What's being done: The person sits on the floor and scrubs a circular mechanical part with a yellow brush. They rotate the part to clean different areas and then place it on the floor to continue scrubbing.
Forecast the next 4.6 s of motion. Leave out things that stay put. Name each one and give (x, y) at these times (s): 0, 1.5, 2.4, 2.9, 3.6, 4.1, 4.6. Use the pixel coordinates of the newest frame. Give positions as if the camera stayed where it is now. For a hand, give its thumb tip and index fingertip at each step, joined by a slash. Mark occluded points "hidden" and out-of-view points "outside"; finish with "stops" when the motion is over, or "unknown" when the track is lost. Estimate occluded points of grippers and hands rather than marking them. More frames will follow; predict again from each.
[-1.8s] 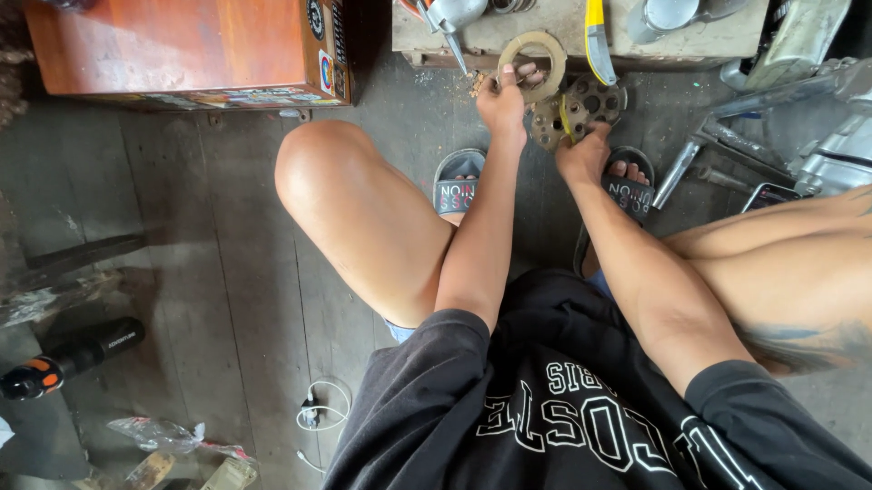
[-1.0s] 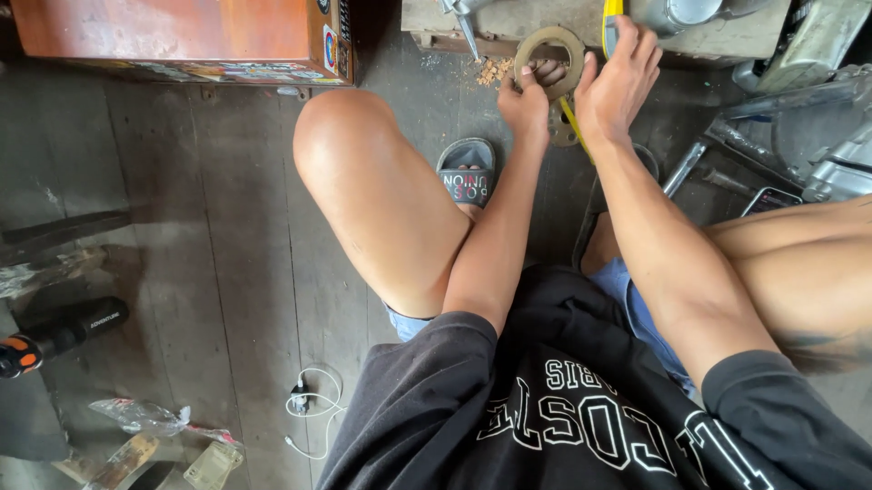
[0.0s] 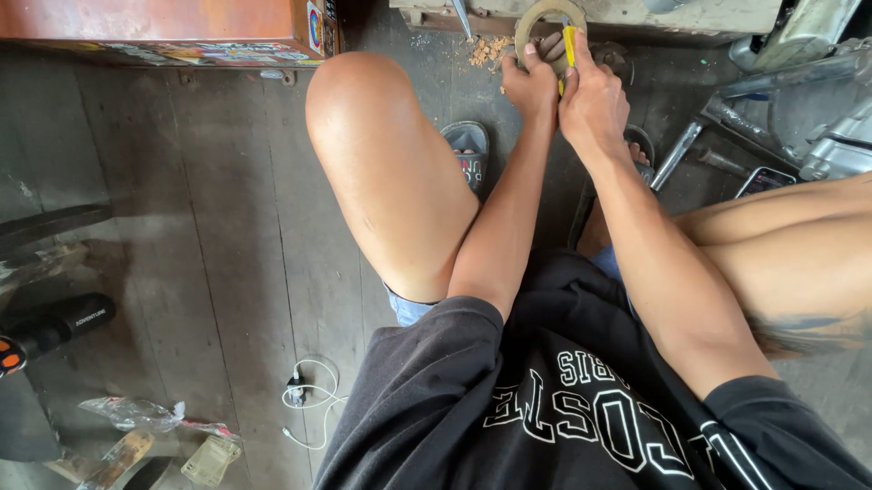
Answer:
yellow utility knife: (571, 52) (574, 41) (573, 40) (573, 43) (577, 36) (570, 41) (570, 33)
left hand: (526, 49)/(531, 54) (528, 51)/(537, 59) (529, 51)/(538, 59) (530, 50)/(539, 59) (532, 48)/(541, 57) (533, 39)/(518, 42) (533, 40)/(517, 43)
right hand: (572, 70)/(578, 30) (576, 62)/(588, 22) (572, 61)/(584, 18) (575, 64)/(588, 23) (579, 57)/(592, 13) (574, 63)/(579, 21) (575, 54)/(582, 14)

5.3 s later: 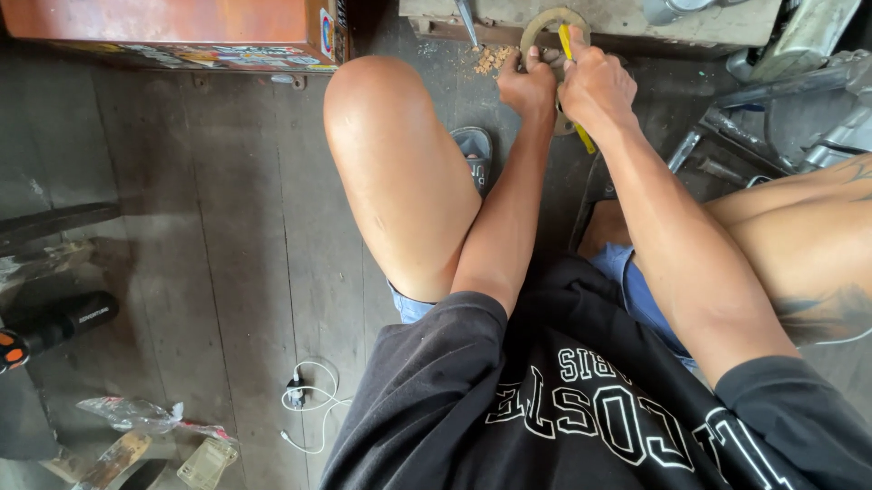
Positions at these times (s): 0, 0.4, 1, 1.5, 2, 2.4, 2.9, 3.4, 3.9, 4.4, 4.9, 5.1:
tan flat ring-shaped clutch plate: (555, 42) (550, 44) (551, 42) (553, 43) (554, 43) (555, 41) (553, 45) (552, 48) (579, 36) (577, 38) (581, 34) (570, 33)
left hand: (531, 51)/(517, 54) (531, 51)/(516, 55) (532, 50)/(520, 53) (532, 52)/(518, 55) (533, 52)/(520, 55) (534, 51)/(521, 55) (532, 51)/(520, 54) (533, 52)/(525, 57) (558, 61)/(555, 57) (554, 56)/(553, 55) (557, 56)/(552, 56) (542, 54)/(552, 54)

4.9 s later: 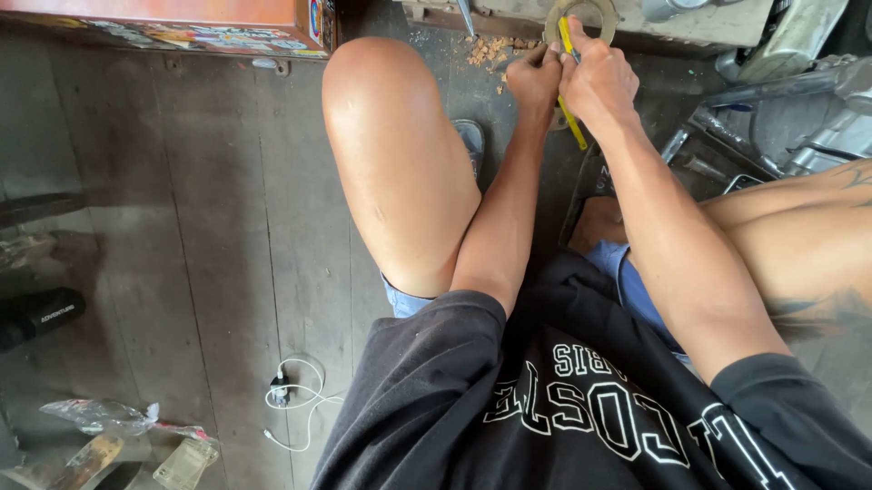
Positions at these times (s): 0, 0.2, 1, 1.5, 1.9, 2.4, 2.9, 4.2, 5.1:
tan flat ring-shaped clutch plate: (580, 26) (570, 24) (557, 39) (559, 38) (558, 40) (557, 39) (561, 37) stops
left hand: (555, 47)/(550, 47) (541, 45)/(551, 45) (529, 35)/(538, 38) (531, 38)/(535, 37) (531, 38)/(534, 37) (532, 38)/(535, 37) (533, 40)/(534, 38) (536, 39)/(536, 41) (540, 40)/(541, 43)

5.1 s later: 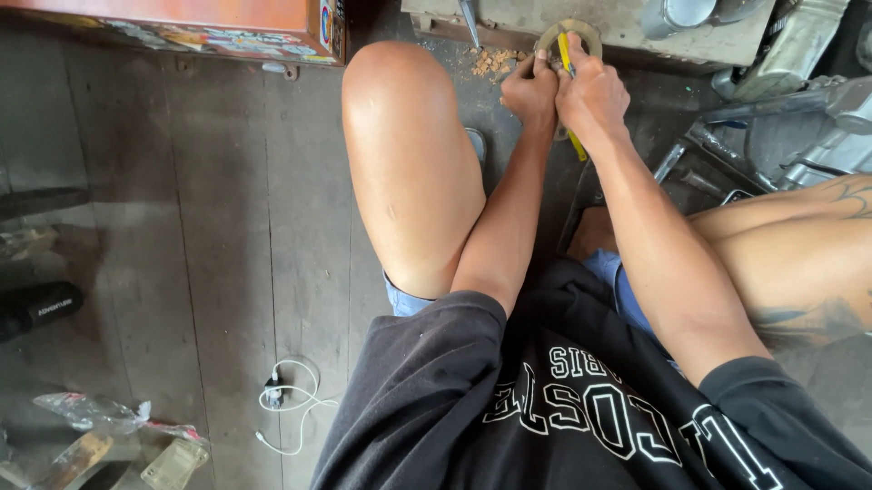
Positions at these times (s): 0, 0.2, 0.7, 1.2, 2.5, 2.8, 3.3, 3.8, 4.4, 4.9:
yellow utility knife: (565, 54) (568, 53) (576, 51) (572, 57) (572, 56) (569, 48) (579, 45) (577, 51) (595, 47) (591, 36)
right hand: (564, 71)/(571, 33) (568, 71)/(578, 32) (569, 70)/(582, 27) (570, 71)/(585, 29) (569, 67)/(584, 29) (567, 67)/(582, 29) (572, 68)/(589, 29) (574, 65)/(592, 25) (590, 57)/(607, 28) (584, 48)/(595, 20)

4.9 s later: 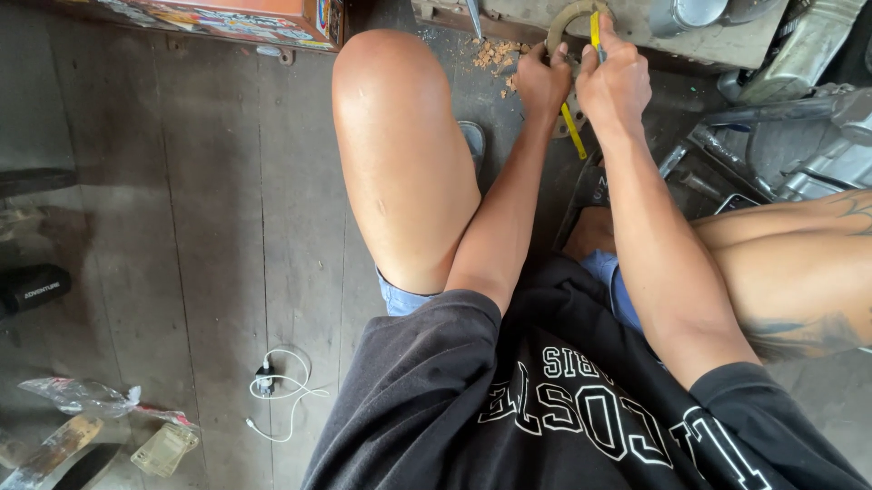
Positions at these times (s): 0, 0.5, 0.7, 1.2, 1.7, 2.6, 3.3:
yellow utility knife: (597, 35) (583, 40) (584, 39) (577, 41) stops
right hand: (590, 49)/(602, 19) (579, 60)/(587, 23) stops

